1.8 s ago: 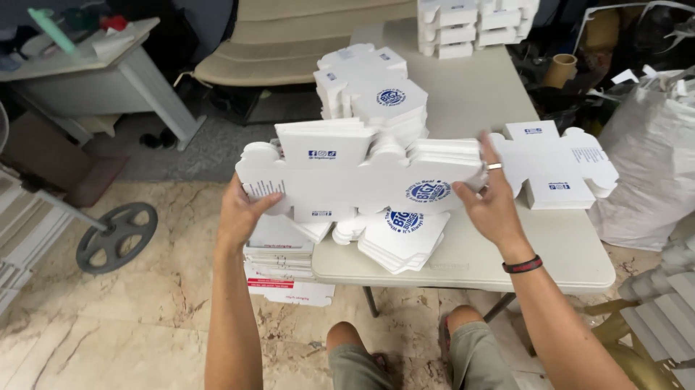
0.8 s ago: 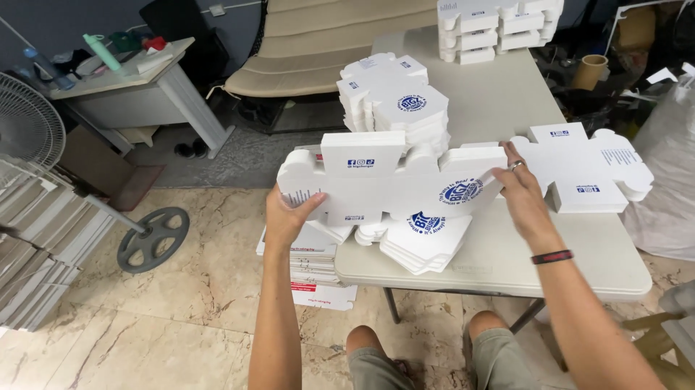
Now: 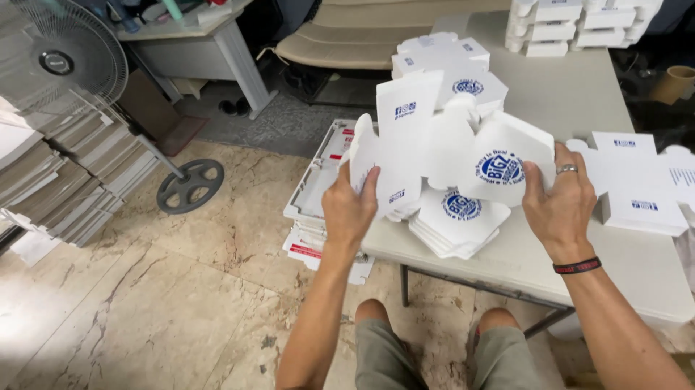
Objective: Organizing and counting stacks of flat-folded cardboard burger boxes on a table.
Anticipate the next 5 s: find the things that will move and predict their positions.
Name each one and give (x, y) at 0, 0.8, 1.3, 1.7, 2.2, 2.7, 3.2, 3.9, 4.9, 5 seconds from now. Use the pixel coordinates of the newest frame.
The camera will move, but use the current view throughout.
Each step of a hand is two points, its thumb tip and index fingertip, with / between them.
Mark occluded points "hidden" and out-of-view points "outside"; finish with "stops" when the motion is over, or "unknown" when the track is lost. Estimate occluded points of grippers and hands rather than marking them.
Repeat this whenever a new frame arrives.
bundle of flat white burger boxes: (440, 149) outside outside outside outside outside outside stops
left hand: (376, 173)/(355, 157) (368, 352)/(384, 339) (414, 340)/(426, 333) (416, 346)/(416, 365) (418, 343)/(415, 360) (405, 346)/(402, 378) (405, 356)/(400, 385) (404, 359)/outside stops
right hand: (530, 164)/(550, 143) (499, 338)/(516, 363) (405, 377)/(441, 382) (406, 383)/(433, 380) outside/(443, 384) (537, 351)/(494, 368) outside outside outside outside/(492, 382)

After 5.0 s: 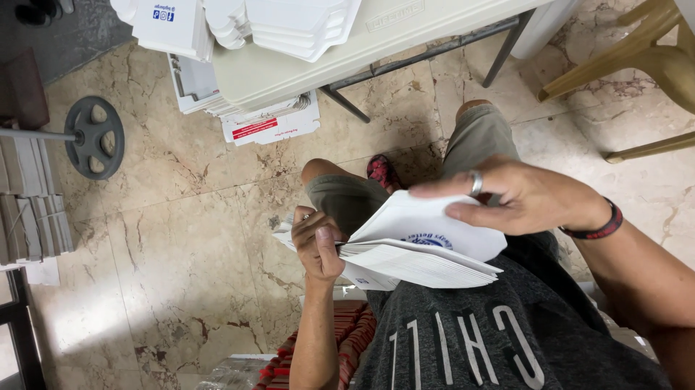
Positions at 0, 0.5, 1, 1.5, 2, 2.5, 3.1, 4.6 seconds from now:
right hand: (452, 215)/(414, 193) (462, 271)/(423, 230) (464, 266)/(424, 229) (451, 225)/(415, 208) (458, 281)/(422, 243) (447, 240)/(410, 206) (457, 279)/(418, 237) (450, 270)/(419, 224)

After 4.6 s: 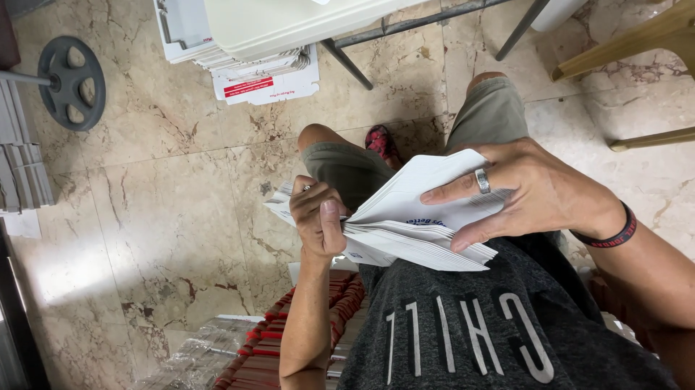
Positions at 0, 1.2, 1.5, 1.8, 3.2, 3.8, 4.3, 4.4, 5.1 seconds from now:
bundle of flat white burger boxes: (395, 220) (388, 216) (387, 214) (388, 211) (386, 218) (385, 215) stops
left hand: (328, 200)/(343, 222) (328, 193)/(344, 220) (329, 193)/(343, 219) (328, 196)/(343, 220) (333, 194)/(342, 222) (335, 193)/(344, 220) stops
right hand: (456, 250)/(428, 200) (441, 201)/(410, 196) (442, 262)/(414, 201) (446, 252)/(417, 201) (409, 207)/(399, 205) (431, 255)/(401, 208) (414, 212)/(406, 174) (417, 198)/(391, 205) (430, 252)/(399, 210)

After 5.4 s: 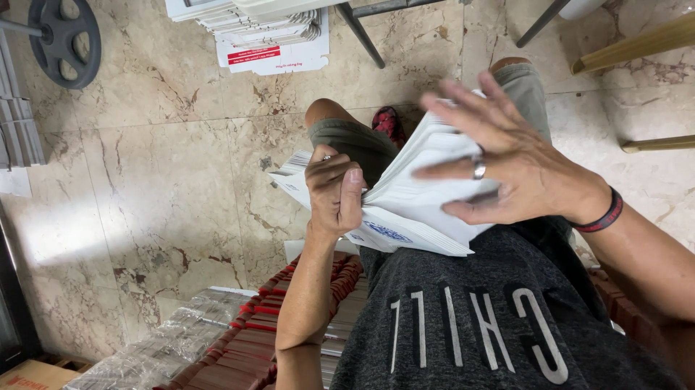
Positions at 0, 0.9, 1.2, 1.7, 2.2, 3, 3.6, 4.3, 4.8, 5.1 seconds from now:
bundle of flat white burger boxes: (400, 195) (398, 194) (397, 194) (394, 190) (397, 193) (396, 192) (399, 192) (413, 156) (406, 149) (407, 149)
left hand: (354, 168)/(356, 197) (357, 167)/(359, 196) (355, 166)/(356, 197) (358, 161)/(359, 193) (358, 165)/(357, 196) (362, 161)/(358, 193) (368, 146)/(367, 181) outside outside outside
right hand: (442, 206)/(419, 177) (435, 239)/(412, 200) (426, 204)/(413, 184) (425, 250)/(408, 184) (427, 234)/(408, 194) (424, 246)/(401, 195) (426, 215)/(408, 174) (489, 127)/(530, 114) (486, 122)/(528, 121) (494, 121)/(531, 67)

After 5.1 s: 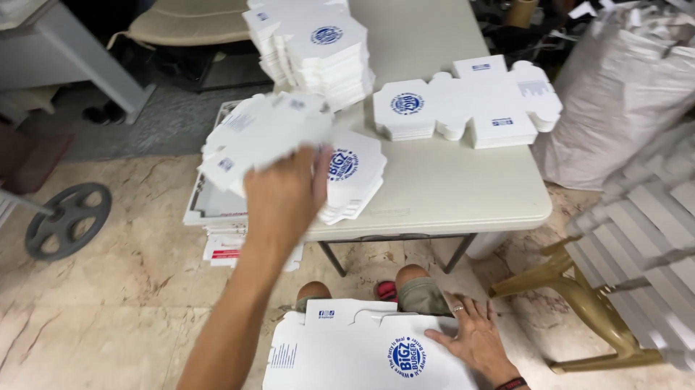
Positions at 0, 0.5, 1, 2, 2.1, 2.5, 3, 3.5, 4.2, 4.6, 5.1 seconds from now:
bundle of flat white burger boxes: (361, 352) (358, 376) (358, 370) (383, 364) (391, 360) (392, 355) (409, 351) (420, 325) (311, 167) stops
flat white burger box blank: (277, 146) (415, 354) (385, 347) (381, 356) hidden hidden hidden hidden hidden hidden hidden
left hand: (328, 149)/(314, 166) outside (292, 331)/(274, 326) (313, 330)/(299, 333) (340, 339)/(316, 332) (322, 342)/(313, 320) (319, 357)/(325, 334) (339, 329)/(311, 303) (233, 143)/(204, 142) (324, 80)/(276, 37) (333, 101)/(305, 44)
right hand: (427, 332)/(446, 294) (492, 352)/(489, 353) (449, 338)/(460, 345) (470, 324)/(500, 318) (452, 325)/(482, 331) (474, 349)/(480, 330) (512, 364)/(510, 336) (530, 326)/(526, 311) (390, 135)/(399, 130) (393, 102)/(404, 69) (360, 103)/(374, 84)

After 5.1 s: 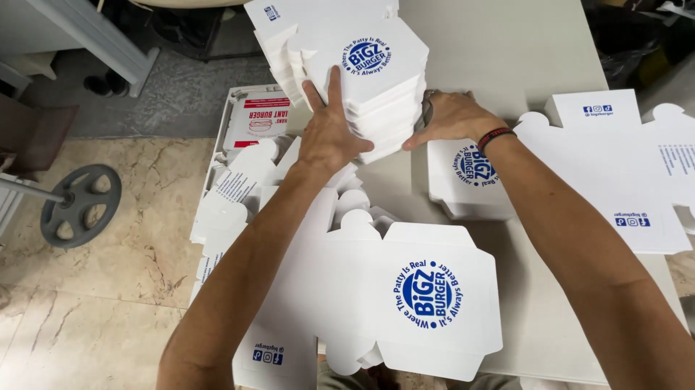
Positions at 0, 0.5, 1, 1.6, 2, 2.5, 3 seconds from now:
bundle of flat white burger boxes: (337, 298) (337, 298) (337, 298) (337, 298) (337, 298) (329, 293) (321, 348)
neat stack of flat white burger boxes: (565, 171) (565, 171) (568, 174) (554, 144) (578, 157) stops
left hand: (368, 150)/(332, 68) (357, 148)/(330, 63) (444, 162)/(420, 167) (440, 146)/(431, 137) (364, 166)/(356, 125) (225, 258)/(198, 249) (155, 327)/(135, 276)
right hand: (404, 149)/(424, 113) (394, 157)/(412, 108) outside (688, 148)/(681, 149) (658, 213)/(621, 215) (456, 270)/(479, 243) (531, 280)/(548, 231)

